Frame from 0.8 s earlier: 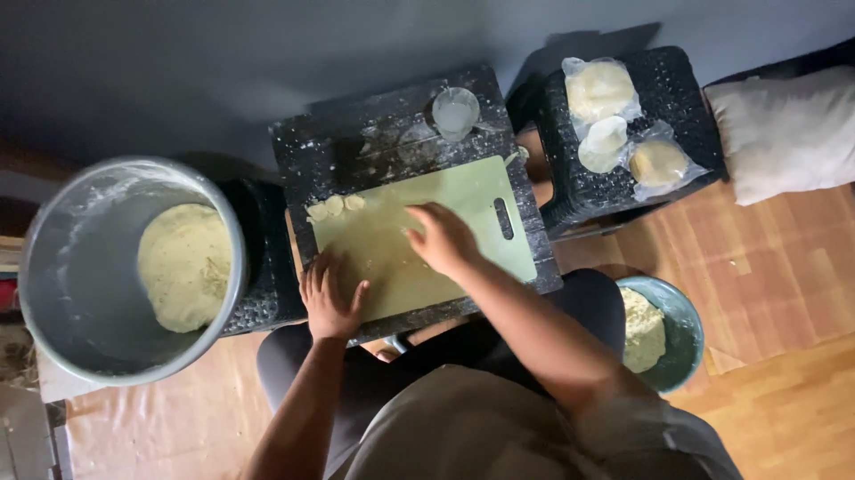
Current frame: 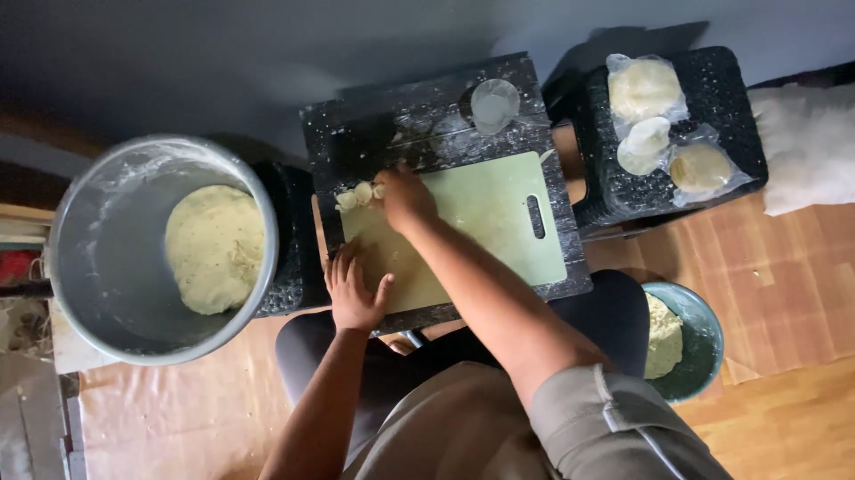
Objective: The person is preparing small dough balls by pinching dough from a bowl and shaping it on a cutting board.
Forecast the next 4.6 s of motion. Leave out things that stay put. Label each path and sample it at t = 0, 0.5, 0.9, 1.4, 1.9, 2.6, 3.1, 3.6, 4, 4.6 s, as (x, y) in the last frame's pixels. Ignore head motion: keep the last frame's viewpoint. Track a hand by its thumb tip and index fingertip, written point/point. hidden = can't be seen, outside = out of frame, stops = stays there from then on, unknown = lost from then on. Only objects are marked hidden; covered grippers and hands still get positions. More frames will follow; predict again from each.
round white dumpling wrapper: (649, 136) (649, 136) (649, 136) (649, 136) (649, 136) (651, 132) (538, 191) (454, 288) (439, 304) (395, 274)
left hand: (396, 274)/(368, 255) (396, 276)/(368, 252) (395, 277)/(369, 252) (397, 276)/(370, 251) (396, 274)/(373, 253) (388, 273)/(373, 249) (424, 242)/(454, 219) (445, 277)/(443, 245) (419, 291)/(428, 264) (377, 267)/(404, 260)
right hand: (370, 201)/(376, 181) (387, 199)/(366, 157) (384, 205)/(356, 161) (366, 207)/(356, 185) (461, 204)/(452, 191) (651, 149)/(647, 150) (533, 217)/(537, 209) (484, 293)/(483, 271) (463, 301)/(466, 292) (279, 316)/(263, 280)

